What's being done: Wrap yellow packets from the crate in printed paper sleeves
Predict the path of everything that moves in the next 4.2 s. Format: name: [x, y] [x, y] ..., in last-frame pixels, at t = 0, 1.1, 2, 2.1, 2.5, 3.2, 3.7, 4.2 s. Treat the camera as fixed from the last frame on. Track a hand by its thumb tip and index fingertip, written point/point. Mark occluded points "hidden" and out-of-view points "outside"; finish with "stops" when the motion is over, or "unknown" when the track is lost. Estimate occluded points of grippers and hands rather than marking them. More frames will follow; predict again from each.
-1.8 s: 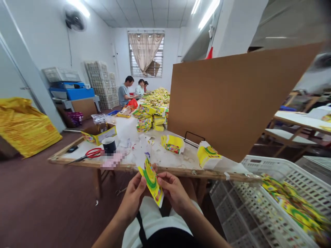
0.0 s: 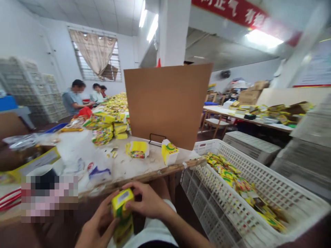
yellow printed paper sleeve: hidden [165, 149] [101, 203] [101, 207] [103, 212] [105, 214] [108, 208] [115, 207]
right hand: [125, 208]/[121, 192] [191, 145]/[194, 145] [109, 202]/[113, 200] [106, 206]/[112, 203] [106, 211]/[111, 200] [115, 217]/[110, 201] [114, 217]/[114, 191] [118, 197]/[120, 200]

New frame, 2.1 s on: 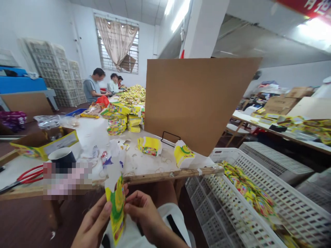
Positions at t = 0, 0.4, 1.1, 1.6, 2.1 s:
yellow printed paper sleeve: [116, 203] [118, 209] [120, 212] [123, 205] [130, 205]
left hand: [112, 201]/[119, 188] [113, 200]/[119, 187] [115, 204]/[126, 201] [120, 203]/[126, 195] [131, 207]/[126, 194]
right hand: [124, 207]/[128, 202] [122, 210]/[127, 199] [130, 218]/[126, 200] [130, 219]/[131, 190] [136, 198]/[136, 201]

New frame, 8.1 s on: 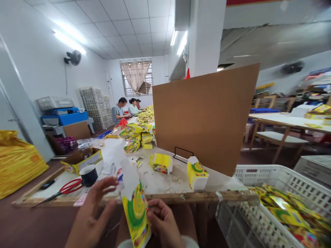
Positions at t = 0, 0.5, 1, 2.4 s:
yellow printed paper sleeve: [136, 209] [122, 230] [123, 230] [135, 244]
left hand: [111, 194]/[109, 180] [113, 222]/[123, 214] [114, 223]/[115, 217] outside/[127, 222]
right hand: [149, 212]/[149, 206] [129, 229]/[132, 227] [120, 232]/[127, 238] [128, 238]/[132, 219]

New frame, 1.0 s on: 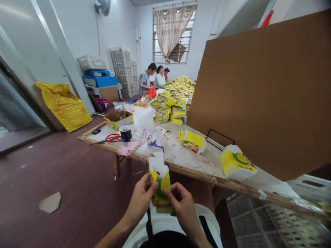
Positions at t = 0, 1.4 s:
yellow printed paper sleeve: [161, 186] [171, 200]
left hand: [161, 182]/[159, 177] [163, 212]/[170, 185]
right hand: [165, 190]/[168, 195] [171, 197]/[171, 182]

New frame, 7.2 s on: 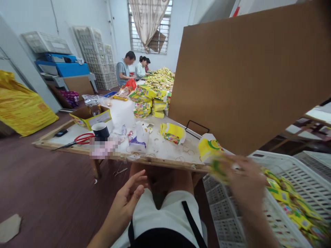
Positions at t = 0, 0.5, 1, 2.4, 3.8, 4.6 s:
yellow printed paper sleeve: hidden [211, 144] [138, 181] [138, 188] [145, 195] hidden
left hand: [141, 184]/[143, 171] [141, 188]/[142, 176] [135, 187]/[140, 174] [138, 186]/[141, 180] [141, 193]/[140, 171] [141, 191]/[141, 177]
right hand: [224, 164]/[222, 157] [217, 147]/[220, 149] [148, 179]/[147, 179] [140, 184]/[141, 187] [146, 184]/[147, 171] [233, 148]/[237, 151]

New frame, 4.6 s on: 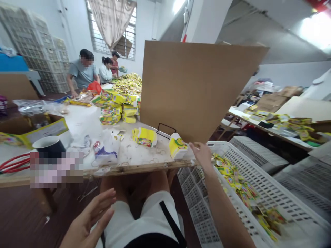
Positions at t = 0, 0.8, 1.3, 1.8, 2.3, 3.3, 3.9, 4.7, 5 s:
yellow printed paper sleeve: [178, 144] [101, 198] [109, 203] [113, 208] [121, 215] [119, 216] [187, 162] hidden hidden
left hand: [110, 209]/[111, 193] [96, 209]/[107, 188] [101, 206]/[107, 193] [107, 209]/[101, 185] [119, 210]/[114, 188] [115, 215]/[111, 190] [106, 204]/[104, 185] [114, 207]/[117, 199] [116, 208]/[119, 201]
right hand: [192, 144]/[195, 145] [107, 207]/[111, 200] [108, 197]/[110, 191] [121, 199]/[119, 182] [131, 190]/[122, 191] [119, 203]/[114, 186] [191, 155]/[188, 152] [184, 147]/[186, 149] [188, 146]/[187, 149]

